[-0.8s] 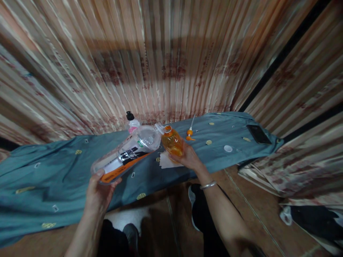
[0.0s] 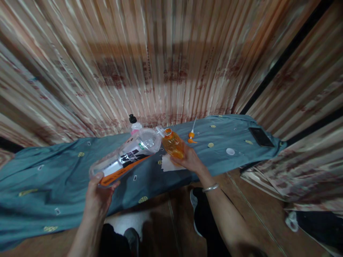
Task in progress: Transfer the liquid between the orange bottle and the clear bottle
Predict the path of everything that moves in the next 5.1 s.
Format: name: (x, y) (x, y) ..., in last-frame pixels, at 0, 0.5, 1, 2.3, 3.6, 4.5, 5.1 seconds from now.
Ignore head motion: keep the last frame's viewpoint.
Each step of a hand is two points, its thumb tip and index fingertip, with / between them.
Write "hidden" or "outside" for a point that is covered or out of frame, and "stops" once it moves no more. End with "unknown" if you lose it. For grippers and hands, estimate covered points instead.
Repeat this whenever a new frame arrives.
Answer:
left hand: (110, 171)/(105, 158) (109, 170)/(102, 155) (104, 171)/(101, 159) (102, 169)/(100, 159) stops

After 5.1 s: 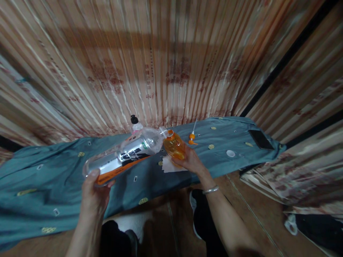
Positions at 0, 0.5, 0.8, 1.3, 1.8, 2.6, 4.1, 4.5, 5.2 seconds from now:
left hand: (104, 166)/(102, 159) (105, 165)/(101, 160) (105, 166)/(103, 162) (105, 166)/(102, 163) (103, 167)/(101, 165) (104, 166)/(103, 159) (105, 161)/(104, 159) (105, 162)/(102, 164) (104, 163)/(100, 167)

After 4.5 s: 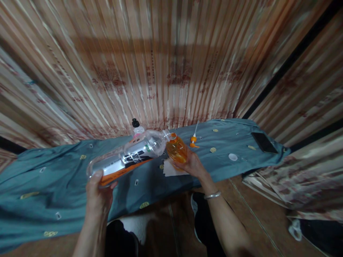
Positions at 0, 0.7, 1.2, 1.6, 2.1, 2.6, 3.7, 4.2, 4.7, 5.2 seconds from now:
left hand: (107, 168)/(103, 170) (105, 169)/(102, 172) (106, 169)/(101, 173) (106, 170)/(102, 173) (106, 170)/(102, 171) (108, 167)/(107, 165) (105, 168)/(104, 162) (106, 167)/(106, 158) (106, 169)/(105, 166) (102, 172)/(101, 169)

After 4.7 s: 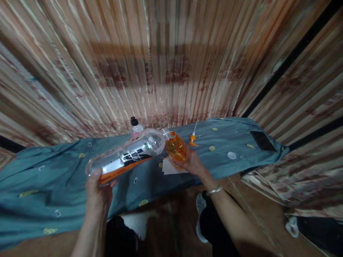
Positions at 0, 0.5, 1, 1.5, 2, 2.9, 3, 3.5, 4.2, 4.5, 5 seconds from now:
left hand: (104, 167)/(103, 165) (100, 170)/(99, 167) (100, 170)/(101, 165) (101, 170)/(100, 165) (99, 172)/(97, 167) (105, 176)/(98, 162) stops

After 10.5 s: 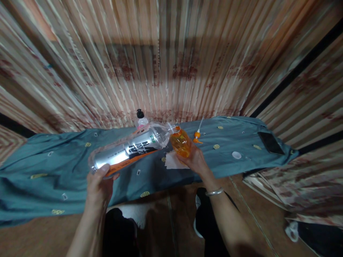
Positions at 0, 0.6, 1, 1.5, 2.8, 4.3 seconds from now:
left hand: (112, 163)/(105, 149) (112, 162)/(102, 146) (110, 163)/(105, 152) (110, 162)/(98, 146) (110, 159)/(105, 152) (109, 159)/(99, 144)

